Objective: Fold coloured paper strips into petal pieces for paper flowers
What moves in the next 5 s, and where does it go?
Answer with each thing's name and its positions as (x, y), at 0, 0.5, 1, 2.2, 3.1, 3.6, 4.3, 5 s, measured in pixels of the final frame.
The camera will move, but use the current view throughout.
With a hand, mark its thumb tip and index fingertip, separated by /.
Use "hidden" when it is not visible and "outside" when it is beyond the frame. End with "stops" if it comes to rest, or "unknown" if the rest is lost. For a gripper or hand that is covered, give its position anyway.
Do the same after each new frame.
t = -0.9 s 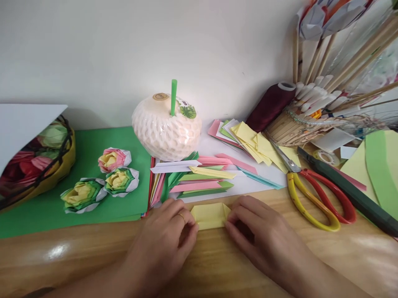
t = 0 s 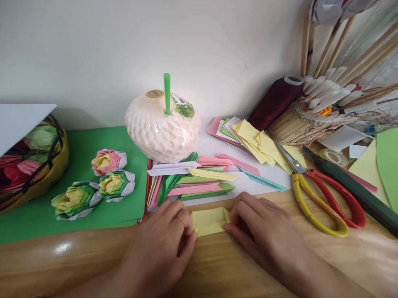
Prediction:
yellow paper strip: (210, 221) (209, 221) (207, 226) (205, 235) (205, 230) (205, 229) (205, 226) (206, 222)
left hand: (188, 224)/(187, 237) (196, 242)/(202, 234) (178, 241)/(190, 238) (181, 229)/(192, 236) (186, 240)/(191, 230) (184, 232)/(190, 234) (185, 228)/(190, 238) (183, 222)/(188, 232)
right hand: (229, 216)/(236, 227) (239, 239)/(221, 234) (250, 237)/(223, 239) (229, 241)/(221, 237) (229, 244)/(223, 238) (231, 241)/(225, 236) (227, 234)/(228, 242) (229, 226)/(225, 237)

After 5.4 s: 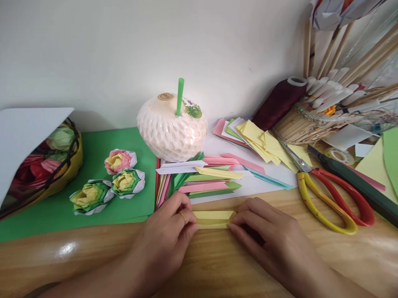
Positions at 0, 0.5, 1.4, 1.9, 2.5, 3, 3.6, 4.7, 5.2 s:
yellow paper strip: (213, 219) (213, 219) (215, 219) (217, 221) (218, 218) (218, 219) (219, 218) (214, 222) (218, 226)
left hand: (190, 217)/(196, 231) (192, 220)/(194, 233) (194, 217)/(206, 216) (201, 257)/(216, 233) (201, 257)/(214, 232) (199, 258)/(214, 233) (198, 257)/(214, 233) (196, 249)/(207, 234) (192, 244)/(203, 236)
right hand: (236, 220)/(234, 231) (236, 217)/(235, 228) (240, 218)/(223, 214) (229, 221)/(224, 218) (229, 212)/(230, 221) (229, 210)/(229, 219) (233, 208)/(235, 216) (231, 266)/(214, 226) (248, 235)/(234, 220)

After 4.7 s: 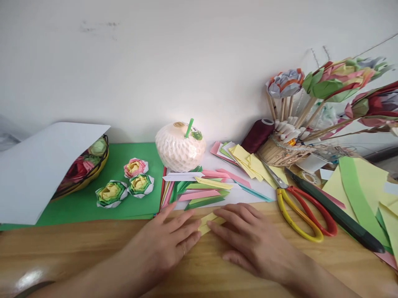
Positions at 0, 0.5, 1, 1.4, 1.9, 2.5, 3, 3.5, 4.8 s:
yellow paper strip: (207, 223) (210, 226) (205, 228) (204, 225) (204, 226) (203, 227) (203, 228) (207, 245) (222, 243)
left hand: (191, 245)/(201, 234) (189, 238)/(198, 235) (196, 232)/(193, 236) (188, 220)/(188, 227) (191, 226)/(191, 231) (188, 222)/(189, 232) (185, 222)/(189, 221) (201, 233)/(198, 243) (189, 241)/(198, 239)
right hand: (219, 256)/(207, 226) (233, 232)/(223, 220) (219, 231)/(217, 236) (220, 219)/(218, 227) (216, 225)/(216, 232) (217, 223)/(219, 231) (219, 223)/(217, 226) (212, 241)/(208, 242) (242, 234)/(237, 244)

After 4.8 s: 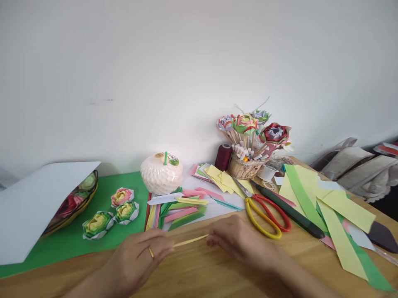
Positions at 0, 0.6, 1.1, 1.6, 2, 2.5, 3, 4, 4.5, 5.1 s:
yellow paper strip: (189, 241) (148, 221) (151, 217) stops
folded yellow paper petal: (193, 200) (193, 199) (184, 206) (156, 212) (155, 223) (155, 217) stops
red and yellow scissors: (259, 208) (259, 208) (259, 208) (259, 208) (259, 208) (259, 208) (257, 206) (305, 228) (311, 231) (312, 230)
left hand: (166, 247)/(175, 246) (141, 245)/(140, 252) (143, 227)/(146, 231) (145, 233)/(137, 242) (138, 238)/(138, 247) unknown
right hand: (209, 236)/(210, 248) (206, 200)/(203, 198) (194, 216)/(196, 224) (162, 220)/(167, 235) (165, 241)/(166, 250) unknown

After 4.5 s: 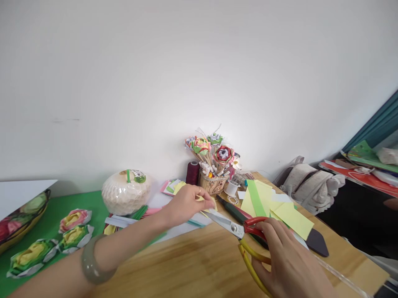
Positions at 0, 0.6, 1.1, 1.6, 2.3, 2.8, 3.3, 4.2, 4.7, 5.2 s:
red and yellow scissors: (252, 238) (255, 239) (242, 231) (242, 234) stops
left hand: (213, 197)/(211, 202) (205, 203)/(205, 205) (198, 202)/(201, 193) (206, 220)/(212, 200) (169, 199)/(170, 182) (170, 193)/(176, 186) (175, 194)/(179, 194) (174, 205)/(176, 212) (167, 202)/(172, 203) (208, 289)/(215, 262)
right hand: (262, 251)/(252, 235) (262, 249)/(259, 235) (243, 237)/(247, 234) (210, 200)/(206, 206) (177, 190)/(178, 199) (171, 192)/(171, 198) (173, 199)/(176, 209) (208, 198)/(209, 203) (261, 245)/(268, 264) (205, 212)/(205, 202)

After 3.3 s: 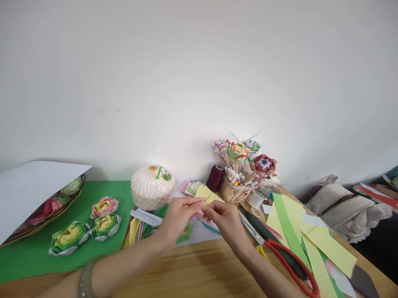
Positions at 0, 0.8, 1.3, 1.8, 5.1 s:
yellow paper strip: (210, 197) (210, 197) (210, 197) (222, 207) (169, 268)
left hand: (206, 201)/(206, 200) (204, 213)/(203, 219) (195, 207)/(200, 208) outside/(238, 280) (148, 286)/outside
right hand: (202, 205)/(203, 215) (241, 210)/(240, 215) (313, 282)/outside (226, 221)/(227, 211) (187, 280)/(188, 282)

